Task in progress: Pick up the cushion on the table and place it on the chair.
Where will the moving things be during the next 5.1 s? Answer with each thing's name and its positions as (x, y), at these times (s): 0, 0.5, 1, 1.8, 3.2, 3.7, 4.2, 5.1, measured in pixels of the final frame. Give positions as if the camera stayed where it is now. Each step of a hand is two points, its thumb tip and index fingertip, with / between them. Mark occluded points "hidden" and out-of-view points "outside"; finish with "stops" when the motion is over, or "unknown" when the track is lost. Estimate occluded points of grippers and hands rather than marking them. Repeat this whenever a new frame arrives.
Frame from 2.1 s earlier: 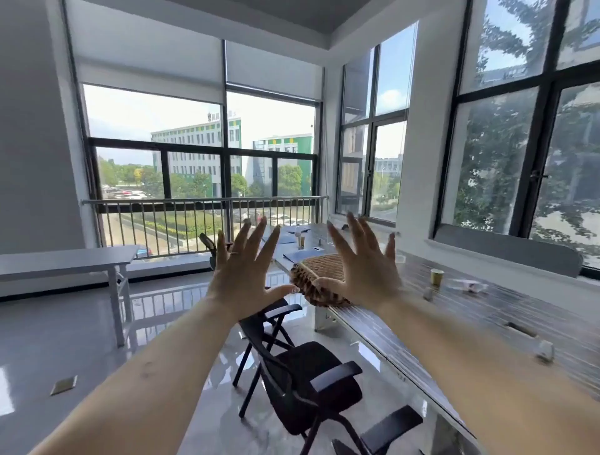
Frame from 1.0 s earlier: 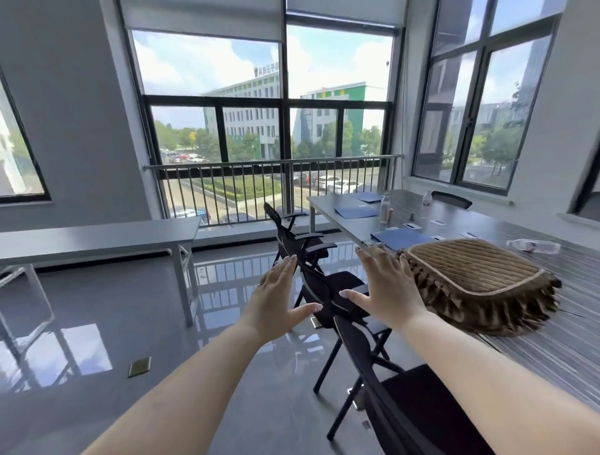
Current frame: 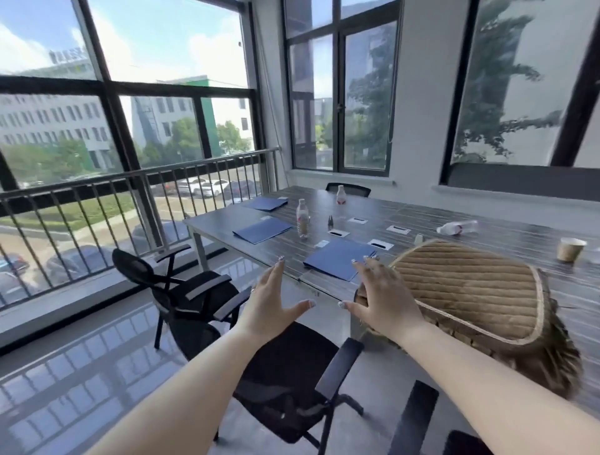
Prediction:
brown quilted ruffled cushion: (469, 286) (469, 286) (469, 286) (450, 283) (192, 228) (117, 219) (125, 200) (132, 188)
left hand: (313, 301)/(280, 254) (326, 275)/(313, 243) (392, 271)/(382, 249) (412, 270)/(393, 259) (151, 230)/(132, 225) (71, 230)/(50, 227) (91, 211)/(77, 208) (116, 189)/(118, 185)
right hand: (340, 300)/(354, 257) (378, 295)/(407, 271) (450, 296)/(481, 284) (492, 304)/(540, 307) (244, 227)/(264, 228) (170, 213)/(190, 212) (167, 197)/(179, 198) (146, 183)/(154, 176)

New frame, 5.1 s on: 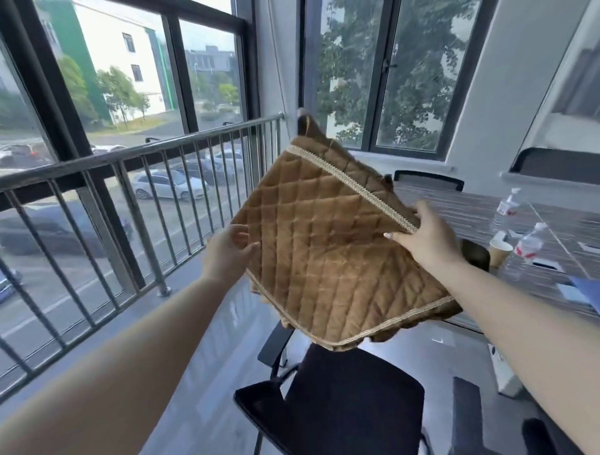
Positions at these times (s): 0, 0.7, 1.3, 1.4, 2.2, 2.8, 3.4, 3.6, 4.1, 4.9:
brown quilted ruffled cushion: (336, 249) (326, 303) (345, 272) (345, 293) (364, 394) (358, 394) (355, 402) (355, 405) (359, 393) (359, 393)
left hand: (258, 244)/(248, 230) (321, 222)/(304, 230) (266, 217)/(269, 227) (273, 237)/(271, 246) (310, 341)/(296, 348) (314, 373)/(298, 366) (306, 390)/(292, 377) (304, 392)/(290, 379) (340, 385)/(346, 357) (332, 423)/(337, 390)
right hand: (385, 232)/(404, 212) (356, 247)/(367, 198) (432, 290)/(468, 306) (433, 303)/(468, 317) (431, 398)/(457, 411) (411, 412)/(436, 424) (405, 433)/(433, 445) (405, 437)/(433, 449) (371, 398)/(383, 375) (357, 439)/(366, 407)

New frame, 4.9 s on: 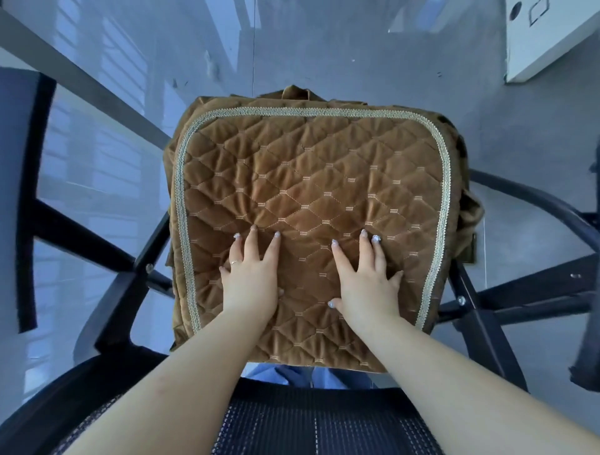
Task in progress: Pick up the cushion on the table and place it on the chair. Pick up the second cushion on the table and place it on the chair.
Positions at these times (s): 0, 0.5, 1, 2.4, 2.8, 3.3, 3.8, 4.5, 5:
left hand: (279, 288)/(273, 229) (296, 273)/(282, 236) unknown
right hand: (329, 296)/(335, 237) (344, 273)/(355, 236) unknown

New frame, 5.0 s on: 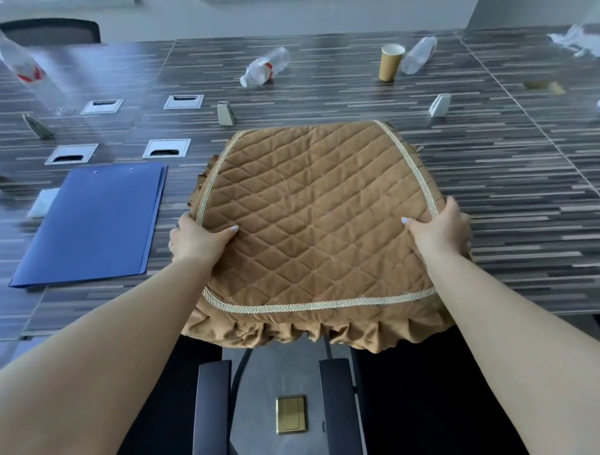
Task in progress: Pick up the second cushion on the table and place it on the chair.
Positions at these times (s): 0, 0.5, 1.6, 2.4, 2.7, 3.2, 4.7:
brown quilted ruffled cushion: (319, 220) (232, 228) outside outside hidden outside (111, 425)
left hand: (237, 224)/(188, 214) (105, 257)/(40, 246) unknown
right hand: (404, 217)/(449, 199) (341, 225)/(393, 215) unknown

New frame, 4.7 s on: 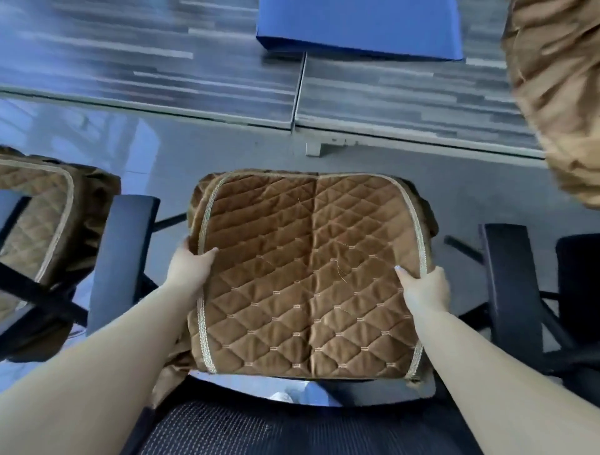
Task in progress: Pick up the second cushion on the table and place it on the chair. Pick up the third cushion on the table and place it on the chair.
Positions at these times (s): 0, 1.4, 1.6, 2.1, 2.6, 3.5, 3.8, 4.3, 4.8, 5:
left hand: (217, 243)/(198, 234) (278, 273)/(263, 233) (301, 272)/(291, 227) (289, 307)/(287, 259) (292, 326)/(287, 279) outside unknown
right hand: (400, 265)/(427, 274) (349, 282)/(362, 253) (327, 265)/(335, 226) (324, 308)/(331, 263) (323, 330)/(329, 285) outside unknown

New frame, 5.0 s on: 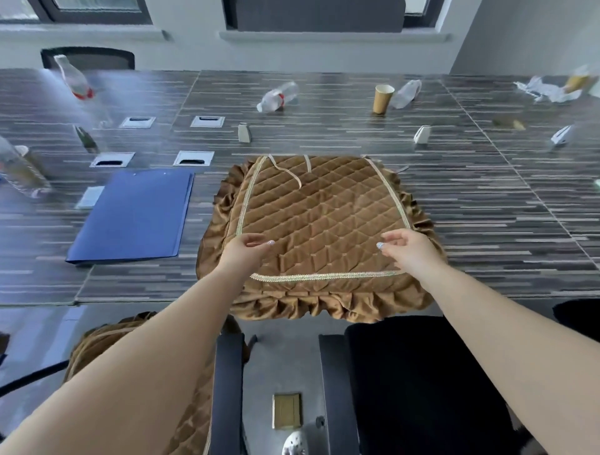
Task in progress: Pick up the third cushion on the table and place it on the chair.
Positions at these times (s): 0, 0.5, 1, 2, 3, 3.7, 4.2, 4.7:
brown quilted ruffled cushion: (323, 220) (319, 223) (321, 229) (554, 420) (569, 339) outside outside outside
left hand: (274, 240)/(268, 238) (264, 223)/(239, 205) (263, 215)/(228, 205) (440, 423)/(362, 402) (436, 387)/(353, 386) outside outside outside
right hand: (378, 244)/(379, 237) (373, 231)/(393, 215) (382, 228)/(411, 211) outside outside outside outside outside

